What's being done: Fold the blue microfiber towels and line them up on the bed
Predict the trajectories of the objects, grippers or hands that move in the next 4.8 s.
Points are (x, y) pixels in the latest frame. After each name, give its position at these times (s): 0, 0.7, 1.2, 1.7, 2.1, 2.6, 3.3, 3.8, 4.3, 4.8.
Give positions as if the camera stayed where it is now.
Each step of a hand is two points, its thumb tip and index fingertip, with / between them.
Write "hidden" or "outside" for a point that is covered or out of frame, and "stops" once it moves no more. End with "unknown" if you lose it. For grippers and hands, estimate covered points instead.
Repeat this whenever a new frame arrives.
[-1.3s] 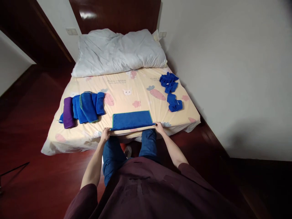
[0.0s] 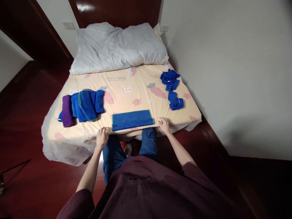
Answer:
left hand: (108, 132)/(107, 127) (116, 129)/(119, 122) (112, 134)/(116, 126) (111, 130)/(112, 128) (112, 128)/(110, 126) (110, 128)/(108, 123) (116, 129)/(118, 122) (112, 133)/(116, 127) (111, 124)/(111, 123) (111, 123)/(111, 122)
right hand: (159, 121)/(158, 118) (151, 123)/(146, 119) (154, 125)/(150, 121) (151, 120)/(155, 123) (151, 120)/(154, 122) (153, 120)/(153, 119) (150, 123)/(146, 118) (153, 124)/(148, 121) (149, 117)/(150, 119) (149, 116)/(150, 119)

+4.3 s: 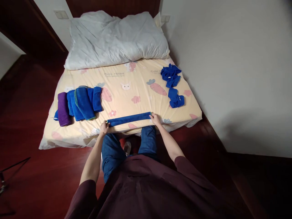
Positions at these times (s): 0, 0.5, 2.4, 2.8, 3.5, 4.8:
blue towel with green trim: (130, 119) (130, 119) (129, 114) (113, 108) (67, 112) (69, 109)
left hand: (109, 123)/(109, 122) (109, 122)/(109, 121) (124, 124)/(125, 118) unknown
right hand: (149, 116)/(150, 118) (148, 115)/(150, 118) (132, 105)/(130, 107) (103, 100)/(108, 97) (27, 114)/(37, 113) unknown

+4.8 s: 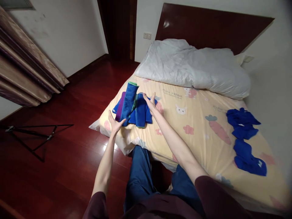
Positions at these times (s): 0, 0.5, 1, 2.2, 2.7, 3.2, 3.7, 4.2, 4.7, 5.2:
plain blue towel with white tag: (248, 158) (248, 158) (248, 158) (172, 182) (173, 187) (154, 168) (156, 163) (172, 151) (192, 145) (205, 153)
left hand: (126, 118)/(112, 110) (170, 174)/(178, 172) (167, 173)/(165, 172) (204, 191)/(205, 185) (199, 194)/(201, 195) (167, 184)/(168, 183) (138, 151)/(127, 151) (150, 131)/(140, 124) (159, 119)/(152, 116) (165, 128)/(158, 124)

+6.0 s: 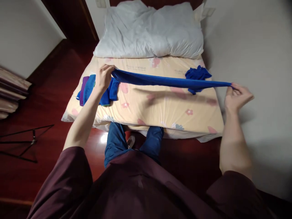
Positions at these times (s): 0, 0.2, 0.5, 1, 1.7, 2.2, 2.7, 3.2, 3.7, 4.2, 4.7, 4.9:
plain blue towel with white tag: (167, 82) (165, 88) (156, 103) (154, 106) stops
left hand: (114, 69)/(117, 70) (119, 87)/(123, 86) (122, 109)/(124, 110) (119, 116)/(122, 114) (145, 112)/(147, 105) (148, 115)/(149, 109) (136, 112)/(135, 106) (126, 110)/(122, 104) (125, 110)/(122, 104) (151, 119)/(150, 113) (157, 107)/(157, 102) (149, 103)/(148, 98)
right hand: (227, 89)/(228, 84) (212, 102)/(210, 99) unknown

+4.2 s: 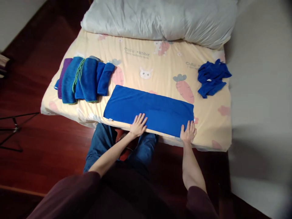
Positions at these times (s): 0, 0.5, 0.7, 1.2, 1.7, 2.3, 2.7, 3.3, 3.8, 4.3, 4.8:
left hand: (146, 125)/(147, 116) (155, 110)/(156, 103) (146, 104)/(147, 97) (131, 96)/(132, 89) (123, 87)/(122, 83) (128, 87)/(128, 85) (128, 92)/(126, 86) (126, 110)/(126, 102) stops
right hand: (184, 126)/(189, 120) (184, 126)/(190, 120) (184, 126)/(190, 121) (184, 126)/(190, 120) (184, 126)/(190, 120) (184, 126)/(190, 121) (184, 126)/(189, 120) (184, 125)/(189, 120) (143, 102)/(146, 94) (158, 103)/(160, 96) (177, 106)/(180, 99)

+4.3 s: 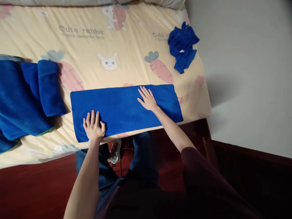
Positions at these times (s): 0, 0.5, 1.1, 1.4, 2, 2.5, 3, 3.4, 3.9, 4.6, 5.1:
plain blue towel with white tag: (129, 111) (129, 111) (129, 111) (129, 111) (129, 111) (129, 111) (129, 111) (129, 111) (129, 111) (138, 110) (136, 108)
left hand: (103, 122)/(99, 111) (103, 122)/(99, 111) (104, 122)/(99, 112) (102, 125)/(97, 114) (91, 129)/(83, 119) (129, 166)/(129, 161) (136, 136)/(136, 132) (136, 132)/(136, 129) (135, 131)/(136, 129) (133, 132)/(133, 127) (133, 133)/(135, 130)
right hand: (138, 99)/(137, 88) (159, 93)/(159, 84) (166, 101)/(169, 92) (176, 113)/(179, 105) (175, 113)/(179, 105) (139, 163)/(136, 154) (141, 160)/(137, 149) (146, 146)/(143, 146) (131, 90)/(128, 86) (128, 87)/(127, 86) (125, 82)/(126, 80)

